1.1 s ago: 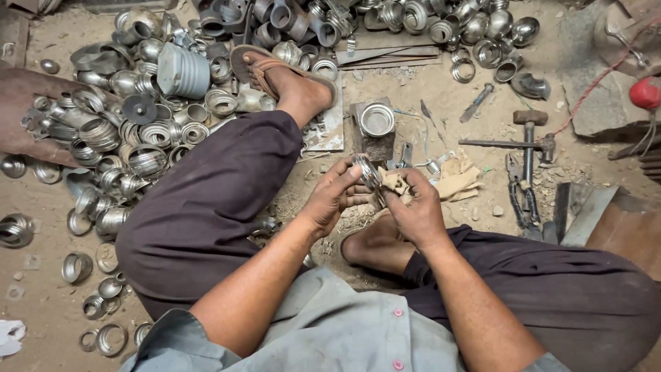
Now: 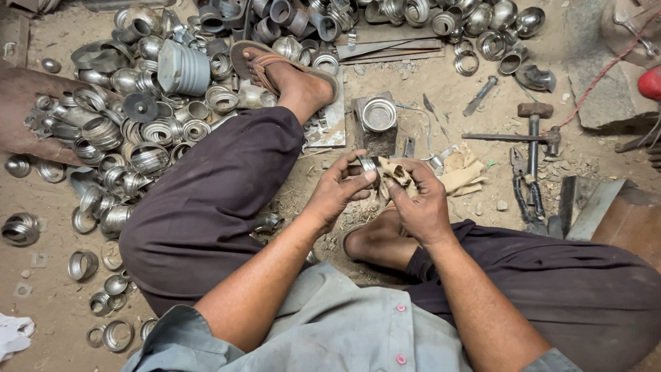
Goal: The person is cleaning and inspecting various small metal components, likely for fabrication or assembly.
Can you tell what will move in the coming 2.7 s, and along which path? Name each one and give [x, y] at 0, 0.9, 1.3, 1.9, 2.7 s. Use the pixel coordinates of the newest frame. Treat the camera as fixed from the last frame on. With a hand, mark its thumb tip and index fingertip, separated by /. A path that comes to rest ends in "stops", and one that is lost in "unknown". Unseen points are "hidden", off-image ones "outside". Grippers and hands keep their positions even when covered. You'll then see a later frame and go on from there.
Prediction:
shiny threaded metal ring: [369, 169] [371, 181] [384, 183] [387, 189] [383, 191]
small beige cloth rag: [397, 176] [380, 174] [393, 165] [395, 172] [389, 174]
left hand: [369, 175]/[368, 154] [379, 196]/[377, 163] [378, 201]/[380, 166] [378, 207]/[377, 156] [378, 204]/[375, 155]
right hand: [389, 185]/[392, 166] [398, 194]/[379, 164] [404, 185]/[392, 163] [404, 187]/[390, 170] [405, 192]/[386, 171]

